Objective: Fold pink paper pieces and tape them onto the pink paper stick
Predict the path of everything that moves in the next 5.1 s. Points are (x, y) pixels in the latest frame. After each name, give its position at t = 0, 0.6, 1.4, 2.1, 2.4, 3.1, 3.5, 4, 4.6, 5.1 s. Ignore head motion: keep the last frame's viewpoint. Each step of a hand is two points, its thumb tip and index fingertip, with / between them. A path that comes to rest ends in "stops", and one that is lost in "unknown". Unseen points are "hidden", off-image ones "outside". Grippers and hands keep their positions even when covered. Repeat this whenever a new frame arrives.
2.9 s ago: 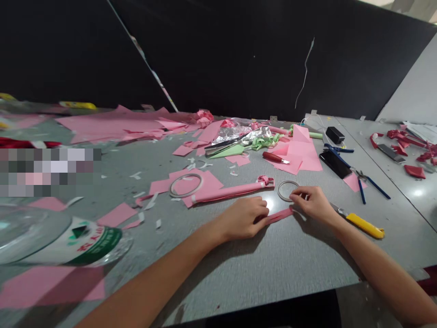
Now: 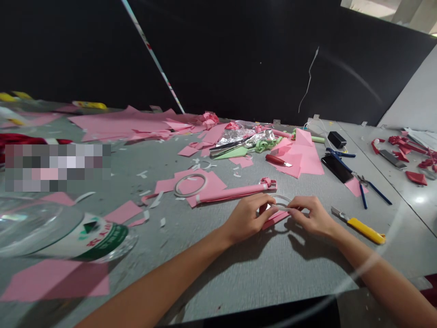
thin white tape roll: (279, 202) (287, 195) (283, 197) (290, 190) (298, 186) (310, 186) stops
folded pink paper strip: (275, 220) (275, 220) (275, 220) (275, 220) (275, 220) (275, 220) (275, 220) (276, 218) (284, 213) (285, 212)
left hand: (279, 207)/(276, 210) (271, 199)/(273, 188) (279, 209)/(280, 212) (282, 205)/(280, 203) (270, 193)/(266, 193) (279, 205)/(280, 196) (282, 210)/(284, 199) (279, 208)/(282, 197) (283, 226)/(290, 228) (283, 226)/(288, 225)
right hand: (291, 211)/(285, 217) (285, 211)/(287, 221) (284, 208)/(284, 218) (285, 207)/(286, 216) (293, 202)/(291, 210) (286, 203)/(286, 204) (285, 207)/(286, 211) (289, 204)/(292, 208) (295, 209)/(299, 211) (292, 211)/(296, 214)

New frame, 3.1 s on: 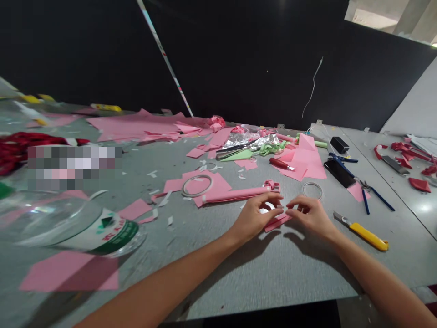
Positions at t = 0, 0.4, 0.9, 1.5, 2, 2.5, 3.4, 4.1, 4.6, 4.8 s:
folded pink paper strip: (277, 223) (277, 223) (279, 220) (286, 216) stops
left hand: (282, 208)/(283, 199) (284, 213)/(286, 202) (282, 211)/(285, 200) (285, 229)/(292, 231) (285, 229)/(290, 229) (286, 229)/(290, 229) (286, 229)/(290, 230) (287, 229)/(290, 229) (287, 228)/(288, 230) (285, 227)/(286, 231)
right hand: (289, 206)/(288, 207) (287, 210)/(289, 214) (291, 207)/(294, 211) (297, 212)/(301, 215) (294, 214)/(297, 218) (293, 215)/(296, 218) (295, 214)/(298, 218) (294, 213)/(298, 215) (298, 212)/(299, 214) (298, 204)/(300, 208)

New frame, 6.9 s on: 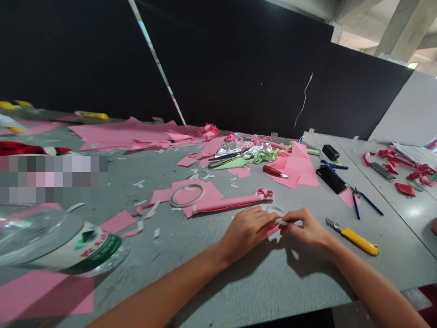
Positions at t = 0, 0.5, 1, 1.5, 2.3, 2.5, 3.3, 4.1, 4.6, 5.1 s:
thin white tape roll: (274, 215) (275, 215) (275, 215) (279, 215) (286, 205) (287, 203) (302, 191) (305, 199) stops
left hand: (277, 223)/(278, 221) (278, 225)/(278, 223) (278, 224)/(278, 222) (274, 215)/(278, 210) (275, 218)/(275, 220) (280, 223)/(278, 222) (259, 196)/(253, 193) (276, 214)/(276, 213) stops
right hand: (286, 228)/(279, 235) (286, 228)/(278, 235) (286, 229)/(278, 237) (284, 229)/(277, 230) (280, 218)/(278, 225) (280, 217)/(279, 225) (293, 205)/(289, 208) (278, 216)/(278, 217) (278, 218)/(278, 220) (279, 216)/(280, 222)

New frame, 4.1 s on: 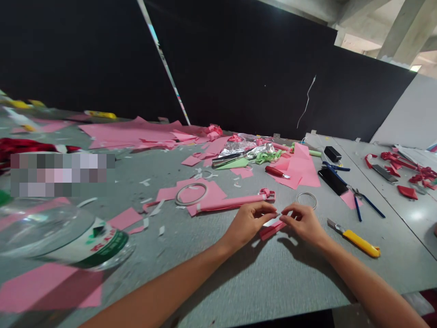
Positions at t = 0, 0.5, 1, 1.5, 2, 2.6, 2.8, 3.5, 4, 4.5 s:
folded pink paper strip: (272, 231) (272, 231) (274, 230) (269, 210) (274, 215) (272, 215) (271, 208) (280, 210) (282, 222) (283, 223)
left hand: (278, 215)/(278, 213) (279, 217)/(280, 217) (281, 217)/(279, 215) (271, 209)/(271, 212) (267, 218)/(268, 223) (276, 218)/(278, 215) (275, 211)/(272, 208) (278, 210)/(273, 214) (274, 222)/(275, 220) unknown
right hand: (280, 216)/(280, 218) (280, 218)/(280, 220) (281, 217)/(282, 222) (286, 213)/(288, 217) (290, 209)/(290, 210) (290, 207)/(292, 207) (287, 210)/(290, 214) (287, 210)/(294, 203) (288, 217)/(290, 208) (291, 212)/(294, 215)

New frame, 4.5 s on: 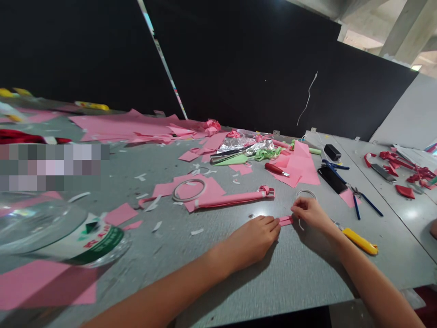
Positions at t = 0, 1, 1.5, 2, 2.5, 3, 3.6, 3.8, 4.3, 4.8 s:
folded pink paper strip: (284, 220) (284, 222) (286, 221) (287, 221) (277, 221) (277, 219) (278, 221) (279, 221) (281, 208) (283, 228)
right hand: (290, 209)/(293, 213) (290, 218)/(290, 222) (290, 218)/(294, 220) (289, 218)/(291, 218) (285, 218)/(282, 218) (284, 219)/(283, 222) (279, 218)/(281, 223) (279, 218)/(282, 224) (285, 206)/(282, 212) (275, 219)/(278, 229)

